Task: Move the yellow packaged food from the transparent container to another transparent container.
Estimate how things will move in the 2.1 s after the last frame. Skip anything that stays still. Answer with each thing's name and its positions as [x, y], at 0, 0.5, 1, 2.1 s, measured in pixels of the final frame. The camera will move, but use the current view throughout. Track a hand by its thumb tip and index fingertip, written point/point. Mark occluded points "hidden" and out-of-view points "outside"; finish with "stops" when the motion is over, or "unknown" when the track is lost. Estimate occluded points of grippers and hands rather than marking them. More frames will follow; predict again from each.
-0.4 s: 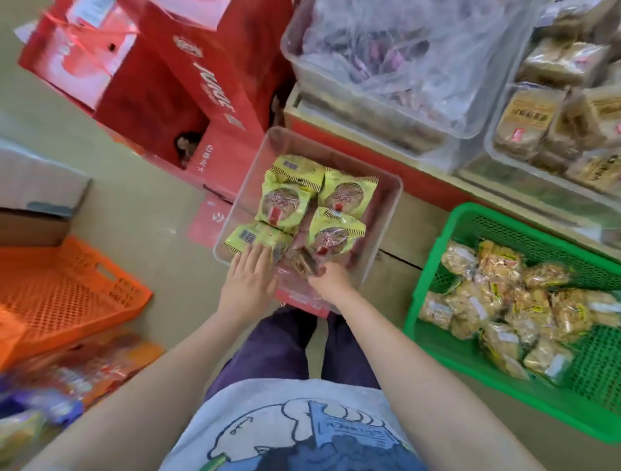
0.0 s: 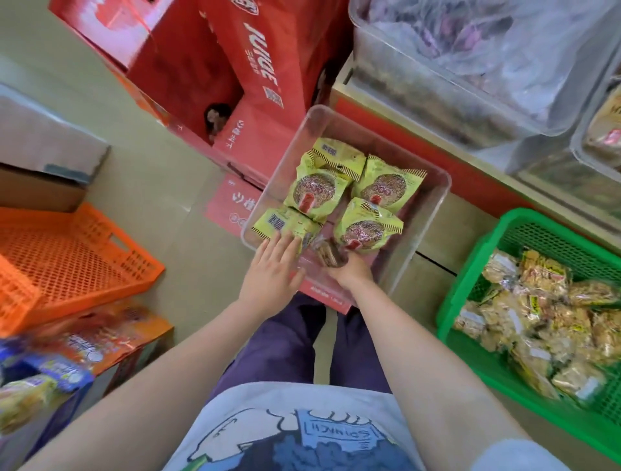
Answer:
small tan wrapped cake packet: [329, 253] [367, 252] [548, 251] outside
left hand: [304, 266]/[296, 236] [353, 239]/[343, 222] [574, 245]/[551, 217] outside
right hand: [321, 267]/[337, 258] [380, 260]/[364, 274] [540, 281]/[576, 246] outside

